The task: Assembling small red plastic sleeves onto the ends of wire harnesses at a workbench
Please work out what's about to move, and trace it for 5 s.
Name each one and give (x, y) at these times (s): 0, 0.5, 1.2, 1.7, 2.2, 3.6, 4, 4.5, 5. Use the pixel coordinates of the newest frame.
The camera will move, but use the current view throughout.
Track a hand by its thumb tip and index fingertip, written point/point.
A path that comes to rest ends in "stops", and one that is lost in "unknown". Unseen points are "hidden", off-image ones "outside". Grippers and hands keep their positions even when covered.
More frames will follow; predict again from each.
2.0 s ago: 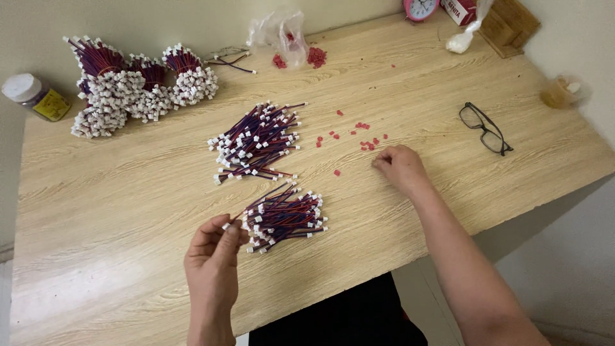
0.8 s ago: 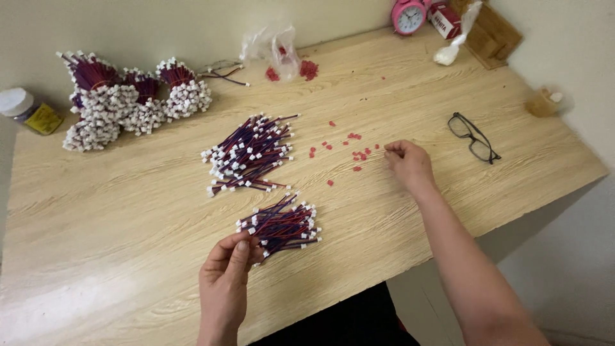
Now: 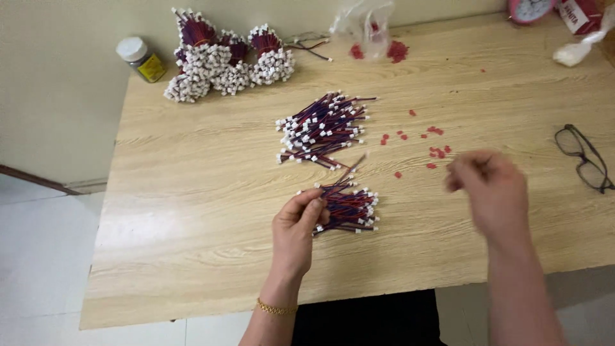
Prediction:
red and blue wire harness: (344, 176) (355, 188) (359, 193) (355, 213) (350, 210) hidden hidden hidden hidden
red and blue wire harness: hidden hidden hidden hidden hidden (321, 169) (341, 188) (343, 197) (350, 198)
small red plastic sleeve: (406, 170) (334, 208) (329, 211) (329, 214) hidden hidden hidden hidden hidden
small red plastic sleeve: hidden hidden hidden hidden hidden hidden hidden (432, 153) (403, 170)
left hand: (320, 202)/(321, 193) (319, 208)/(320, 198) (323, 211)/(317, 197) (324, 214)/(318, 197) (324, 227)/(315, 203) (292, 190)/(291, 179) (304, 203)/(307, 193) (307, 207)/(311, 199) (310, 205)/(316, 197)
right hand: (452, 168)/(452, 165) (339, 214)/(335, 203) (332, 211)/(329, 204) (331, 219)/(326, 211) (330, 230)/(323, 222) (439, 162)/(440, 162) (446, 155)/(447, 159) (436, 157)/(434, 157) (434, 150)/(433, 153)

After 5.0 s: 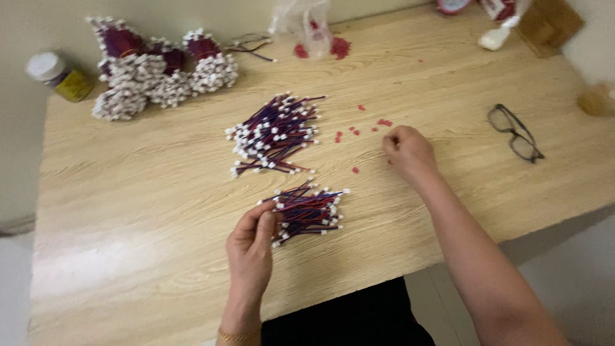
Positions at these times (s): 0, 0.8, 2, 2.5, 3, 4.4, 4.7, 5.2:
red and blue wire harness: (310, 201) (317, 200) (310, 216) (308, 207) hidden hidden hidden hidden
red and blue wire harness: hidden hidden hidden hidden hidden (272, 170) (258, 184) (278, 182)
small red plastic sleeve: (358, 165) (289, 221) (286, 234) hidden hidden hidden hidden hidden
left hand: (270, 214)/(276, 205) (277, 217)/(278, 206) (282, 235)/(272, 214) (281, 224)/(276, 202) (271, 169)/(270, 162) (253, 188)/(252, 184) (239, 207)/(239, 202) (254, 207)/(249, 199)
right hand: (386, 141)/(385, 144) (293, 222)/(289, 214) (287, 236)/(281, 232) (285, 224)/(283, 220) (383, 178)/(380, 167) (376, 155)/(381, 154) (374, 150)/(378, 150) (298, 212)/(289, 196)

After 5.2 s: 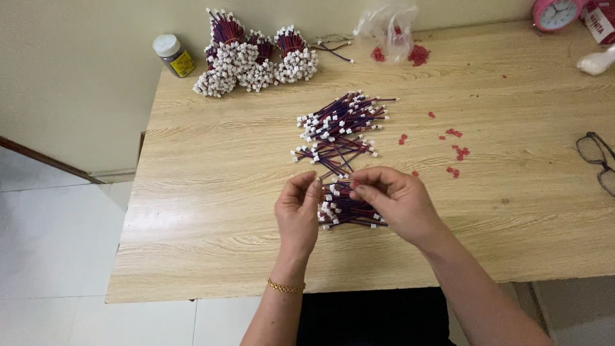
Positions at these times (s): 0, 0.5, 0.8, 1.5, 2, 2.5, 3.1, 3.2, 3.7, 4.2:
red and blue wire harness: (344, 163) (364, 184) (364, 194) (365, 206) (368, 190) hidden hidden hidden hidden hidden
red and blue wire harness: hidden hidden hidden hidden hidden (346, 145) (333, 161) (334, 167) (338, 172) (355, 174)
small red plastic sleeve: (352, 185) (341, 196) (342, 199) (338, 223) hidden hidden hidden hidden hidden hidden
left hand: (318, 182)/(315, 174) (333, 196)/(332, 188) (335, 199)/(330, 191) (337, 223)/(332, 204) (313, 162)/(312, 155) (320, 148)/(315, 144) (312, 180)/(309, 173) (311, 187)/(309, 179) (312, 194)/(310, 186) (328, 194)/(328, 185)
right hand: (359, 191)/(353, 176) (341, 197)/(339, 191) (342, 201)/(339, 196) (341, 221)/(337, 222) (342, 197)/(338, 196) (448, 169)/(446, 162) (428, 172)/(430, 169) (443, 164)/(441, 164) (399, 139)/(404, 139) (448, 149)/(442, 146)

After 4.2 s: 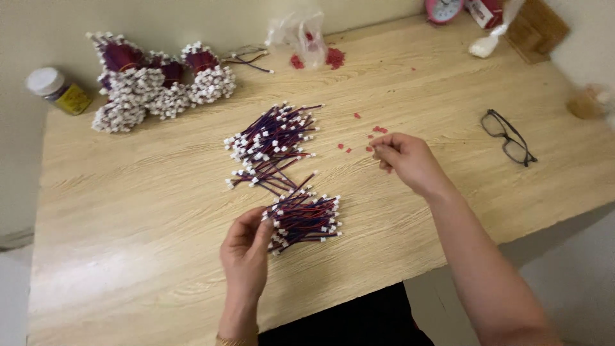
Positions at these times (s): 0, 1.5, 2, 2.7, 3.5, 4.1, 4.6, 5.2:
red and blue wire harness: (292, 194) (317, 223) (317, 226) (296, 202) hidden hidden hidden hidden
red and blue wire harness: hidden hidden hidden hidden (266, 147) (265, 173) (306, 197) (296, 227)
small red plastic sleeve: (371, 145) (295, 235) (299, 250) hidden hidden hidden hidden hidden
small red plastic sleeve: (349, 150) (349, 150) (349, 150) (349, 150) (349, 150) (348, 149) (325, 212) hidden
left hand: (269, 222)/(266, 212) (289, 236)/(280, 220) (299, 252)/(288, 227) (266, 170)/(262, 159) (242, 150)/(238, 147) (237, 199)/(232, 191) (274, 218)/(274, 209) (296, 236)/(298, 226)
right hand: (376, 151)/(370, 149) (295, 240)/(295, 232) (301, 251)/(298, 248) (312, 200)/(307, 196) (371, 160)/(372, 153) (349, 148)/(355, 149) (331, 207)/(327, 197) (301, 217)/(305, 202)

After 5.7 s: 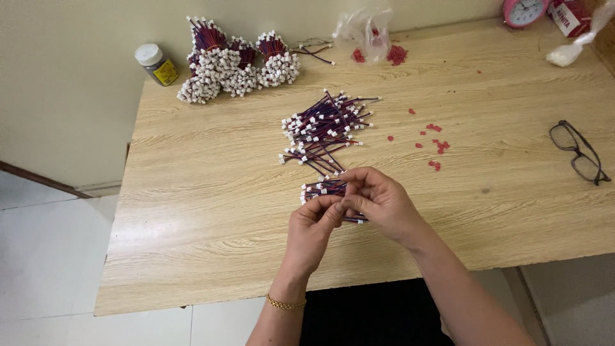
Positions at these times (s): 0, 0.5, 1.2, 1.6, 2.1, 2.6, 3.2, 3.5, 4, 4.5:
red and blue wire harness: (342, 200) (352, 198) (353, 204) (348, 204) (351, 203) (350, 203) (350, 203) (355, 194) (354, 201) (358, 206)
left hand: (344, 203)/(345, 200) (332, 198)/(334, 197) (336, 207)/(337, 205) (330, 201)/(332, 202) (330, 199)/(332, 196) (326, 198)/(324, 189) (327, 202)/(326, 195) (327, 201)/(324, 194) (325, 210)/(319, 200) (333, 223)/(335, 213)
right hand: (340, 199)/(341, 178) (337, 202)/(337, 189) (336, 208)/(334, 204) (335, 205)/(331, 197) (338, 200)/(334, 192) (335, 203)/(331, 194) (334, 205)/(328, 197) (333, 206)/(330, 197) (330, 214)/(324, 210) (333, 227)/(334, 223)

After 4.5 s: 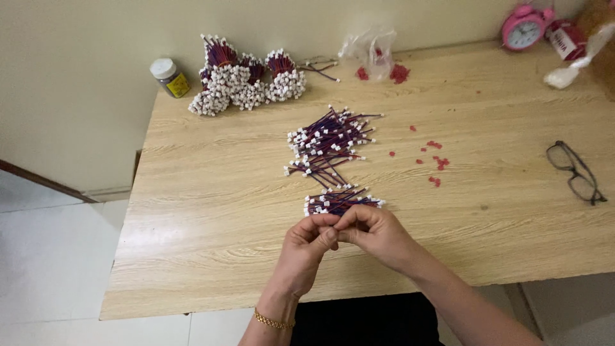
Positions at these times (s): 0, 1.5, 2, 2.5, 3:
bunch of red and blue wires with white connectors: (342, 203) (344, 209) (333, 234) (253, 208) (210, 201)
red and blue wire harness: (359, 215) (385, 157) (397, 171) stops
left hand: (336, 232)/(337, 222) (350, 245)/(329, 188) (338, 269)/(323, 214) (257, 226)/(238, 207) (290, 184)/(270, 154)
right hand: (335, 235)/(337, 231) (383, 189)/(388, 177) (399, 198)/(404, 189) (399, 198)/(405, 185) (396, 199)/(394, 191)

